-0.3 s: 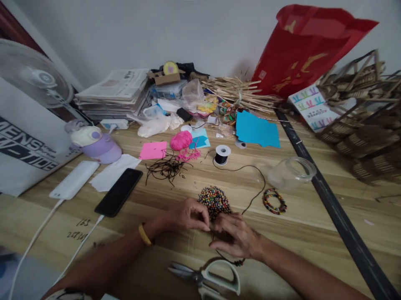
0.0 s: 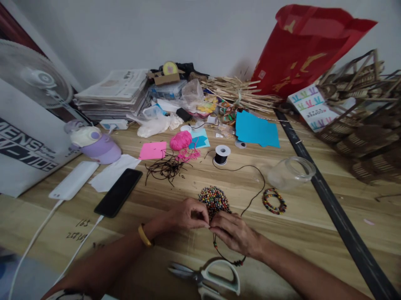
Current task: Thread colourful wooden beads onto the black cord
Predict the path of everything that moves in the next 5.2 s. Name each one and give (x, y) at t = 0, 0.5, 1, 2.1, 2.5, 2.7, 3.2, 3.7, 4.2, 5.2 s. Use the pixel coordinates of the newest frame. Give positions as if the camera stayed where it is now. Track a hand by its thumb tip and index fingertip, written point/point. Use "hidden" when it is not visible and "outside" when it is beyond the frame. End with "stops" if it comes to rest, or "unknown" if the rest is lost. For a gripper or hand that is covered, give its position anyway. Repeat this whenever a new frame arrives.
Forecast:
left hand: (211, 228)/(208, 228) (199, 215)/(200, 219) (202, 217)/(201, 220) (206, 221)/(207, 220) (207, 221)/(209, 220) (207, 221)/(208, 220) (207, 222)/(208, 221) (206, 222)/(208, 223) (209, 227)/(207, 224) (213, 230)/(209, 229)
right hand: (213, 231)/(211, 230) (213, 224)/(210, 224) (214, 224)/(210, 225) (215, 223)/(213, 226) (215, 222)/(213, 226) (215, 223)/(213, 226) (215, 223)/(213, 226) (214, 224)/(212, 226) (212, 229)/(211, 227) (213, 233)/(214, 232)

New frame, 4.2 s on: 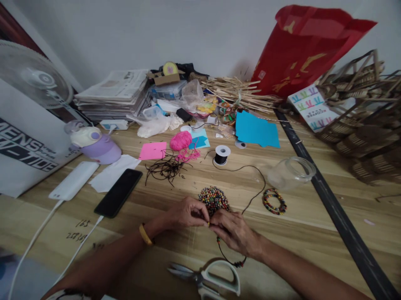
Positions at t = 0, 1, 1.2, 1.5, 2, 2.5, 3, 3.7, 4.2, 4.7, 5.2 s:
left hand: (209, 228)/(207, 225) (213, 231)/(209, 230) (212, 229)/(208, 228) (206, 226)/(205, 226) (206, 222)/(204, 224) (205, 219)/(203, 223) (207, 215)/(206, 219) (207, 215)/(207, 215) (208, 219)/(209, 217) stops
right hand: (212, 230)/(211, 227) (213, 233)/(214, 233) (212, 231)/(211, 229) (214, 228)/(210, 229) (214, 223)/(211, 223) (211, 232)/(207, 233) (214, 222)/(212, 226) stops

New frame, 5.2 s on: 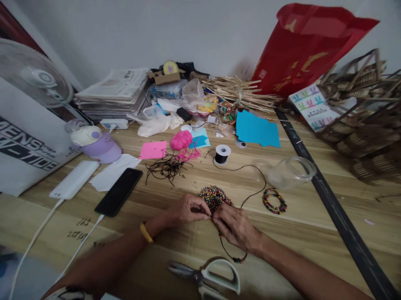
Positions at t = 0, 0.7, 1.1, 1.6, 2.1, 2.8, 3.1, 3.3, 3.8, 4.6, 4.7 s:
black cord with threaded beads: (234, 259) (233, 259) (234, 260) (235, 260) (236, 261) (236, 263) (237, 259) (235, 262) (243, 265) (244, 262) (244, 262)
small dark wooden bead: (212, 217) (212, 219) (211, 221) (212, 220) (212, 220) (213, 227) hidden hidden hidden hidden hidden
left hand: (208, 219)/(209, 217) (208, 221)/(210, 219) (209, 223)/(208, 220) (210, 221)/(209, 218) (211, 219)/(211, 219) (214, 227)/(210, 226) (212, 233)/(208, 229) (211, 231)/(206, 227) (217, 229)/(216, 229) (212, 220)/(213, 222) (212, 220)/(213, 222)
right hand: (216, 220)/(214, 223) (216, 222)/(214, 223) (214, 225)/(212, 223) (214, 226)/(214, 226) (217, 228)/(213, 227) (214, 230)/(212, 229) (217, 245)/(217, 248) (227, 256)/(228, 260) (227, 245)/(230, 232) (217, 224)/(214, 225) (217, 224)/(215, 224)

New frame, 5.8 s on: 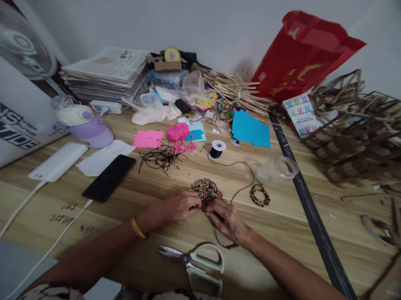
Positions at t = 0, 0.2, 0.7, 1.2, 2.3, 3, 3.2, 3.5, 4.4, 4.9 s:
left hand: (198, 209)/(198, 212) (200, 209)/(200, 211) (201, 210)/(200, 211) (201, 207)/(201, 210) (204, 211)/(203, 208) (204, 211)/(204, 210) (205, 213)/(204, 210) (205, 214)/(203, 214) (200, 206)/(199, 207) (200, 207)/(197, 210)

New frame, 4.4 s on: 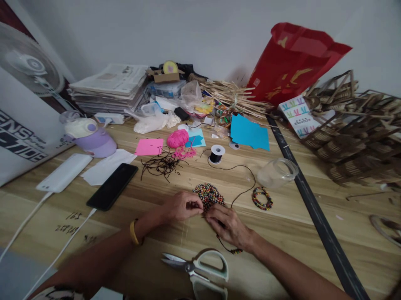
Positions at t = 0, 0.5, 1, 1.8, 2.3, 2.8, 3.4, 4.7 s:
left hand: (201, 212)/(201, 213) (202, 212)/(199, 216) (203, 213)/(203, 213) (204, 215)/(204, 213) (205, 217)/(205, 215) (206, 221)/(205, 218) (207, 220)/(203, 218) (205, 216)/(204, 216)
right hand: (209, 219)/(205, 222) (207, 221)/(205, 224) (211, 215)/(211, 220) (211, 217)/(211, 221) (211, 218)/(210, 221) (208, 222)/(208, 221) (209, 238)/(216, 238) (210, 216)/(207, 219)

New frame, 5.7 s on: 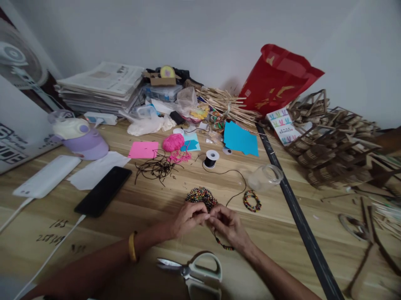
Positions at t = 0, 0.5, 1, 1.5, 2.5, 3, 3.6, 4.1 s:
left hand: (210, 216)/(204, 223) (209, 214)/(206, 219) (207, 217)/(210, 211) (210, 217)/(207, 219) (208, 216)/(205, 221) (206, 211)/(207, 214) (211, 234)/(208, 231) (210, 232)/(207, 232)
right hand: (210, 218)/(211, 222) (211, 216)/(211, 219) (216, 214)/(213, 218) (213, 216)/(212, 220) (211, 218)/(210, 220) (216, 213)/(214, 217) (212, 230)/(212, 232) (210, 229)/(210, 231)

